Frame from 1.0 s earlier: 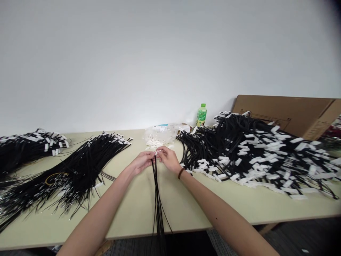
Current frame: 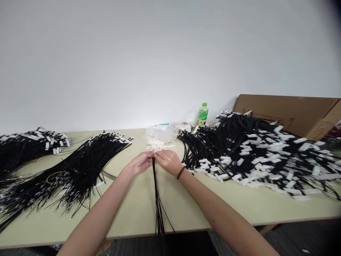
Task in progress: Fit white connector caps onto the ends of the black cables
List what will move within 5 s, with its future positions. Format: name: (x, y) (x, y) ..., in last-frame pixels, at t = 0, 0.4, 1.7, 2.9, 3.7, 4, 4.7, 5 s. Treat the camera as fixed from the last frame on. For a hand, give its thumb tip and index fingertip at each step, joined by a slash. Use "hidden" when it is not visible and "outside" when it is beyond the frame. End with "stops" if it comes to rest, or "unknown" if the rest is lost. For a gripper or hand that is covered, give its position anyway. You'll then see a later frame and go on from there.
bundle of black cables: (157, 192) (158, 189) (159, 186) stops
right hand: (156, 157)/(155, 157) (157, 154)/(153, 154) (168, 143)/(166, 145) (163, 149)/(165, 154) (162, 150)/(163, 154) (162, 150)/(162, 153) stops

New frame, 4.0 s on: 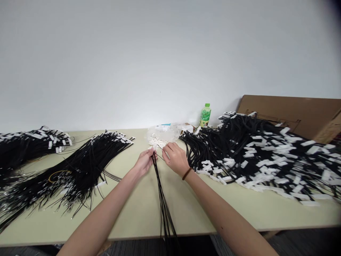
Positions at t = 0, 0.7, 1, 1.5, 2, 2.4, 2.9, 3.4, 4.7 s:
right hand: (164, 150)/(163, 153) (163, 152)/(163, 156) (164, 151)/(162, 154) (164, 150)/(161, 150) (159, 159)/(154, 158) (158, 158)/(156, 158) (158, 157)/(156, 157) (167, 142)/(164, 144) (164, 148)/(163, 153)

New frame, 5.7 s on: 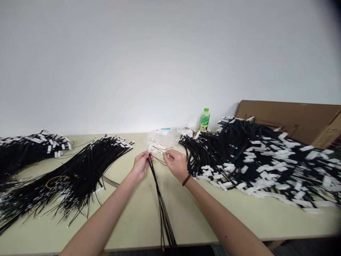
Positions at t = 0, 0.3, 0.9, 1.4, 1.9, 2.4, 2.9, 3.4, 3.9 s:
bundle of black cables: (158, 192) (158, 192) (159, 192) (158, 192) (158, 192) (159, 192) (159, 193) (162, 192) (165, 193)
small white connector cap: (150, 151) (149, 151) (149, 151) (150, 151) (150, 150) (156, 152) (157, 152) (154, 153) hidden
left hand: (150, 151)/(151, 153) (150, 150)/(151, 153) (151, 150)/(151, 152) (151, 149)/(151, 152) (152, 149)/(151, 152) (158, 152)/(158, 156) stops
right hand: (165, 153)/(164, 157) (164, 153)/(164, 157) (165, 153)/(164, 157) (164, 154)/(163, 159) (166, 153)/(163, 157) (163, 154)/(162, 158) (164, 153)/(165, 160) (165, 153)/(162, 150) (158, 160)/(154, 160)

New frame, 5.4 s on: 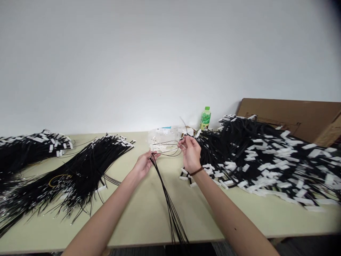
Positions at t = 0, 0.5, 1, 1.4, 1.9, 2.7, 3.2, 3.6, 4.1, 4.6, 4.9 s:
bundle of black cables: (165, 189) (161, 183) (159, 181) (159, 181) (159, 181) (160, 186) (159, 189) stops
small white connector cap: (152, 151) (150, 150) (149, 149) (148, 149) (149, 149) (158, 153) (159, 154) (159, 154) (159, 154) (157, 153) (156, 153)
left hand: (151, 151)/(154, 151) (151, 149)/(154, 150) (149, 148)/(151, 149) (150, 148)/(151, 149) (150, 147)/(152, 149) (160, 152)/(160, 155) (161, 154)/(160, 157) (161, 155)/(161, 157) (160, 155)/(160, 157) (157, 154)/(158, 154) (157, 153)/(158, 154)
right hand: (186, 136)/(184, 139) (167, 149)/(165, 151) (168, 149)/(166, 151) (167, 150)/(165, 152) (170, 147)/(168, 150) (166, 152)/(165, 156) (165, 153)/(167, 159) (165, 153)/(167, 158) (166, 152)/(164, 156) (160, 163)/(155, 162) (158, 161)/(155, 163)

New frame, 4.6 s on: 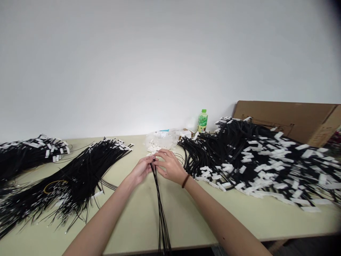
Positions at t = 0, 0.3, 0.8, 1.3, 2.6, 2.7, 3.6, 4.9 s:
right hand: (158, 166)/(153, 165) (156, 165)/(153, 167) (159, 156)/(155, 157) (185, 141)/(181, 134) (165, 153)/(166, 160) (165, 153)/(166, 160) (166, 153)/(165, 159) (163, 157)/(164, 163)

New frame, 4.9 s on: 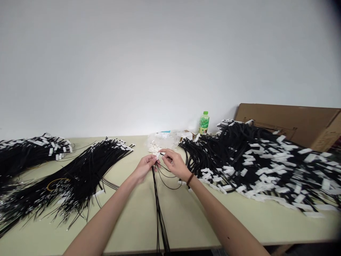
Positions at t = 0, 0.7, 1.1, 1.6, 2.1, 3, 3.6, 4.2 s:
left hand: (159, 158)/(160, 161) (160, 158)/(160, 161) (160, 158)/(160, 162) (160, 158)/(160, 161) (160, 158)/(160, 161) (160, 159)/(160, 162) (160, 159)/(160, 162) (152, 154)/(153, 155)
right hand: (164, 158)/(165, 164) (164, 158)/(165, 163) (165, 158)/(165, 163) (165, 158)/(164, 163) (165, 158)/(165, 163) (165, 157)/(166, 164) (164, 157)/(164, 164) (160, 162)/(155, 161)

